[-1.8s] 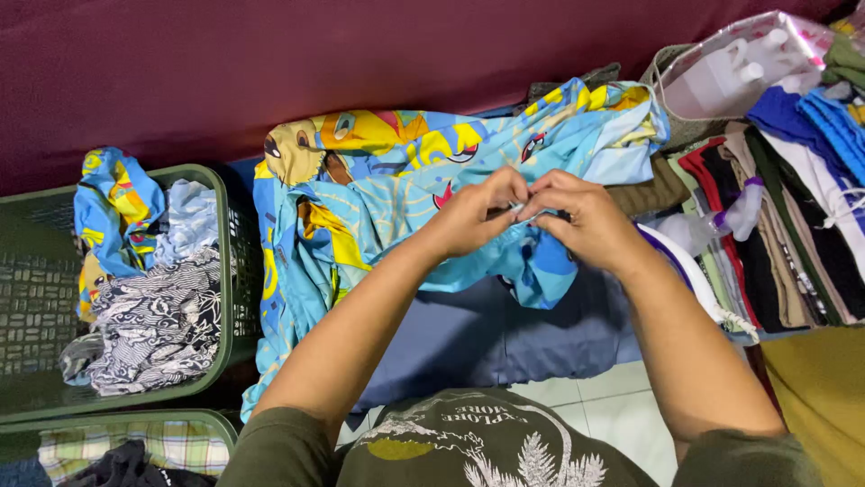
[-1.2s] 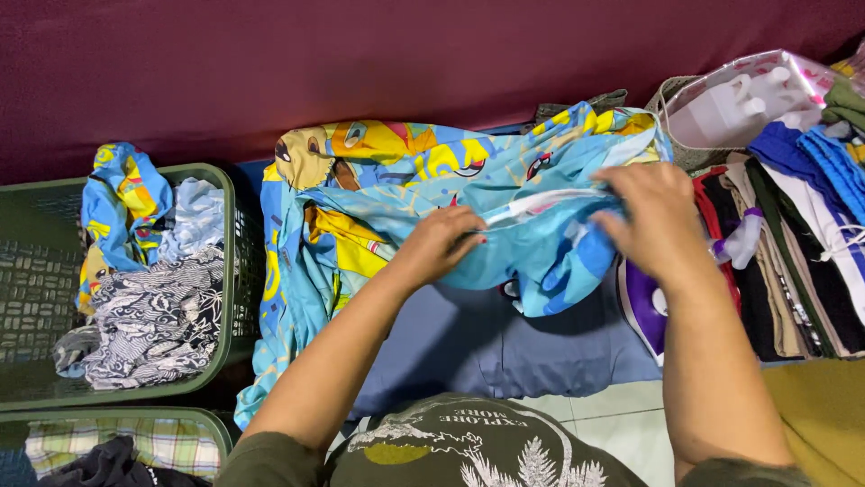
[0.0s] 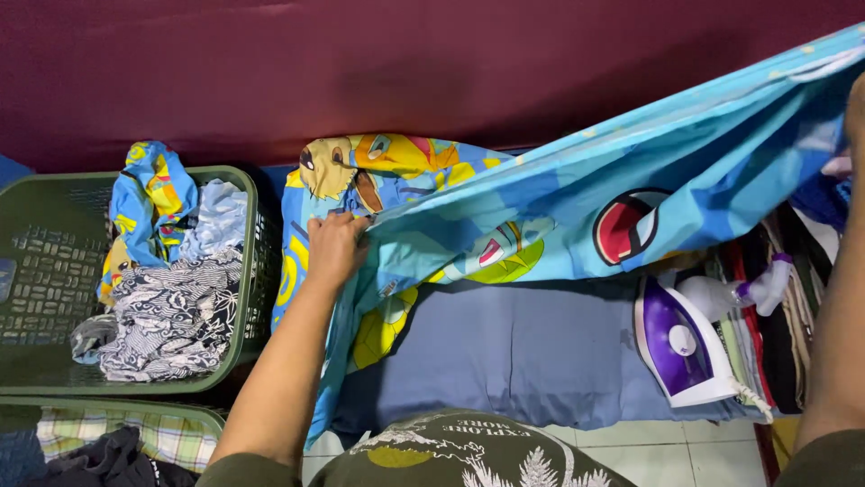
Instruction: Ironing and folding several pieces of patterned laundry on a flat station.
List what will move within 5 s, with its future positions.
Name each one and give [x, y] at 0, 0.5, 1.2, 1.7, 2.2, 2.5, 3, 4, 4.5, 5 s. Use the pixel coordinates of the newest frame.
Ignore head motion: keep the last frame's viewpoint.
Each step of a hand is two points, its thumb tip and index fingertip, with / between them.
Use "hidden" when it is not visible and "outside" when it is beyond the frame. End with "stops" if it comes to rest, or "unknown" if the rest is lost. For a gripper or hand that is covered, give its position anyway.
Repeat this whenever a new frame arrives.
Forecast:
blue Pokémon-print sheet: [527, 223] [518, 208] [450, 227] [458, 120] [477, 205] [456, 250] [458, 259] [461, 237] [453, 254] [447, 261]
left hand: [364, 243]/[369, 225] [297, 208]/[291, 197] [356, 253]/[370, 250] [292, 121]/[291, 111] [301, 265]/[277, 232] [275, 316]/[240, 290] [312, 359]/[298, 329] [351, 175]/[335, 144] [362, 275]/[358, 244] [355, 396]/[371, 381]

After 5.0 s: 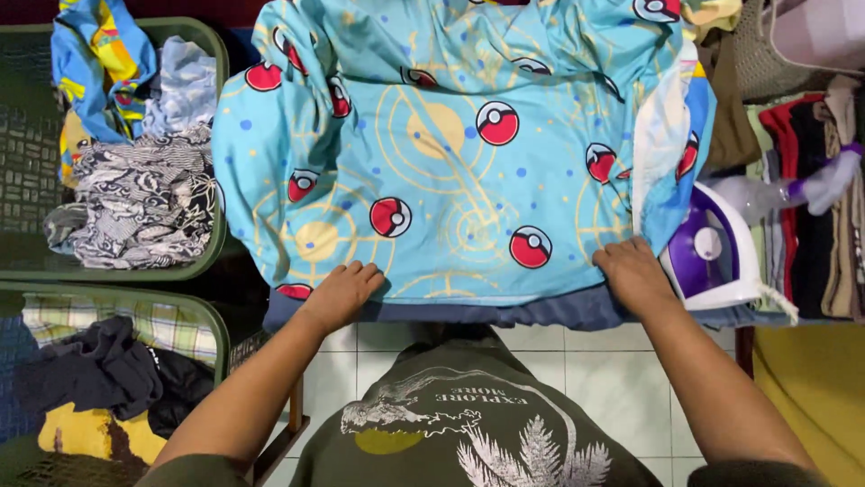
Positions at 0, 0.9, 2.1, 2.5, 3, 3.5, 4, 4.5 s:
blue Pokémon-print sheet: [459, 149] [464, 151] [463, 141] [465, 136] [447, 144] [439, 149] [429, 169] [430, 170]
purple and white iron: [708, 249] [708, 249] [708, 249] [708, 249] [758, 242] [593, 173] [550, 282] [494, 289]
left hand: [360, 295]/[376, 280] [380, 165]/[355, 134] [448, 197]/[428, 156] [417, 207]/[392, 174] [598, 209]/[575, 169] [632, 308]/[634, 279] [390, 312]/[376, 305] [318, 298]/[310, 303]
right hand: [610, 272]/[601, 263] [553, 159]/[568, 125] [531, 205]/[541, 171] [653, 234]/[654, 228] [767, 254]/[799, 242] [596, 172]/[609, 150] [558, 285]/[558, 255] [498, 283]/[517, 262]

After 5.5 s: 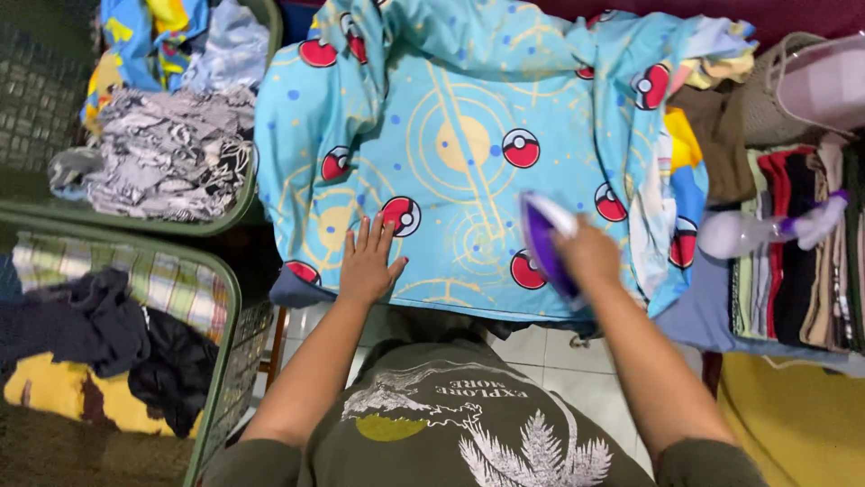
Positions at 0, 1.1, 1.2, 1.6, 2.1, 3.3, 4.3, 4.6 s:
blue Pokémon-print sheet: [480, 156] [483, 162] [483, 162] [483, 162] [483, 162] [484, 153] [504, 154] [509, 158]
purple and white iron: [550, 243] [574, 171] [531, 166] [497, 107] [539, 151] [532, 257] [711, 287] [721, 285]
left hand: [405, 259]/[388, 221] [413, 177]/[396, 143] [426, 183]/[390, 122] [432, 192]/[387, 128] [423, 184]/[388, 129] [414, 305]/[417, 263] [436, 257]/[438, 241] [425, 261]/[439, 241]
right hand: [554, 236]/[576, 223] [573, 150]/[597, 146] [528, 149]/[547, 139] [494, 98]/[507, 85] [541, 134]/[559, 126] [532, 259]/[555, 241] [718, 266]/[745, 264] [720, 259]/[737, 252]

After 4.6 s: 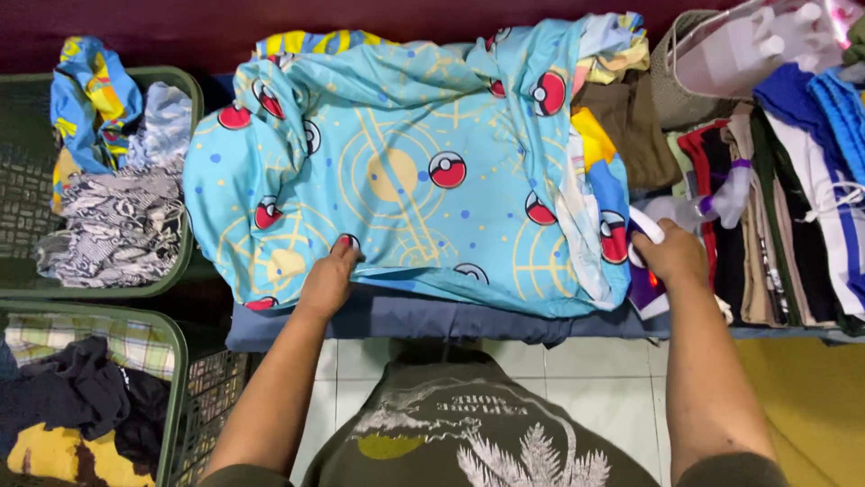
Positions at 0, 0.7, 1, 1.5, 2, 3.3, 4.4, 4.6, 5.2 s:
blue Pokémon-print sheet: [412, 169] [402, 139] [404, 152] [405, 193] [409, 201] [426, 182] [418, 162] [418, 156] [422, 162]
purple and white iron: [649, 264] [619, 253] stops
left hand: [347, 276]/[357, 256] [331, 226]/[337, 218] [339, 260]/[343, 235] [322, 328]/[335, 315] [360, 188]/[356, 160] [334, 82]/[325, 78] [332, 59]/[328, 45] [324, 71]/[325, 57] [314, 64]/[315, 52]
right hand: [633, 238]/[654, 229] [513, 239]/[512, 214] [521, 262]/[515, 239] [517, 338]/[527, 325] [560, 172]/[566, 161] [547, 30]/[548, 31] [516, 68]/[512, 58] [523, 74]/[521, 77] [543, 17]/[543, 11]

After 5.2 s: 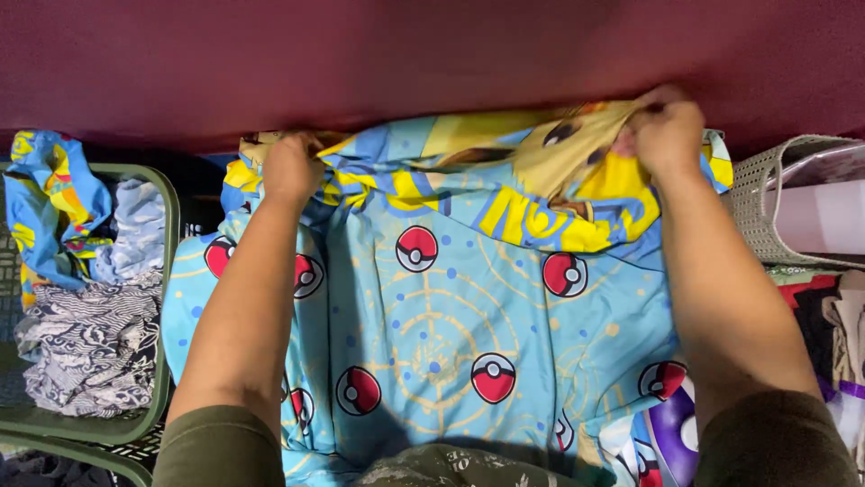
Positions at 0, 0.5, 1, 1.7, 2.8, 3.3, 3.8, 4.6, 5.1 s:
blue Pokémon-print sheet: [453, 291] [449, 288] [447, 284] [454, 305] [445, 321] [451, 319] [446, 337] [444, 340] [436, 331]
purple and white iron: [676, 433] [676, 433] [676, 433] [676, 433] [676, 433] [676, 433] [676, 433] [732, 456] [466, 421]
left hand: [318, 164]/[320, 148] [306, 154]/[306, 140] [426, 254]/[434, 208] [425, 289]/[420, 247] [405, 265]/[391, 224] [412, 304]/[400, 268] [393, 397]/[372, 352] [467, 478]/[486, 436] [369, 354]/[340, 318]
right hand: [629, 119]/[629, 106] [618, 127]/[624, 126] [497, 270]/[477, 240] [604, 233]/[638, 213] [462, 263]/[468, 240] [463, 289]/[465, 255] [478, 378]/[494, 342] [745, 478]/[781, 476] [459, 443]/[477, 411]

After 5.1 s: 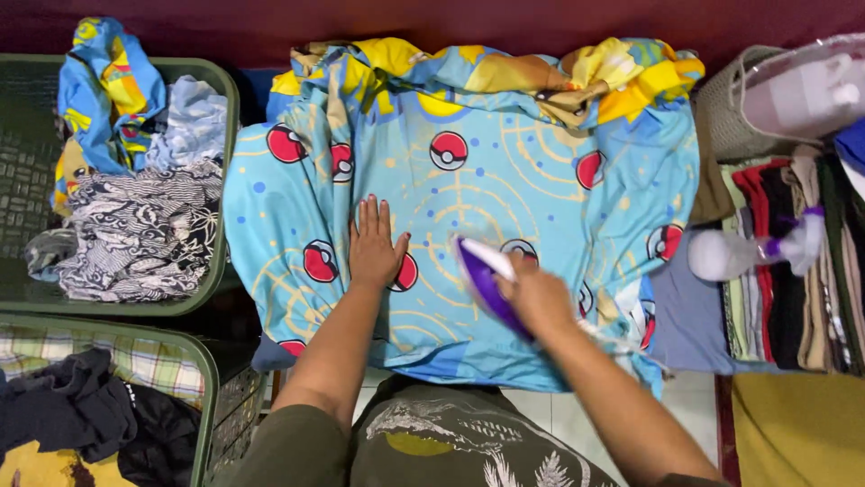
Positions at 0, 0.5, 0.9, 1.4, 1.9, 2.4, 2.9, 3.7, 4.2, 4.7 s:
purple and white iron: [496, 284] [458, 172] [431, 134] [506, 208] [495, 231] [564, 164] [456, 202] [497, 222] [523, 98] [530, 202]
left hand: [407, 234]/[382, 201] [402, 233]/[372, 200] [390, 233]/[371, 203] [406, 240]/[381, 202] [412, 247]/[392, 213] [461, 317]/[454, 265] [445, 329]/[410, 262] [409, 225]/[388, 194] [422, 232]/[390, 195] [418, 239]/[392, 200]
right hand: [500, 280]/[514, 255] [459, 160]/[476, 151] [422, 125]/[438, 107] [500, 198]/[521, 182] [496, 217]/[517, 191] [565, 142]/[588, 137] [440, 217]/[455, 193] [482, 223]/[494, 198] [509, 85]/[531, 68] [521, 193]/[545, 176]

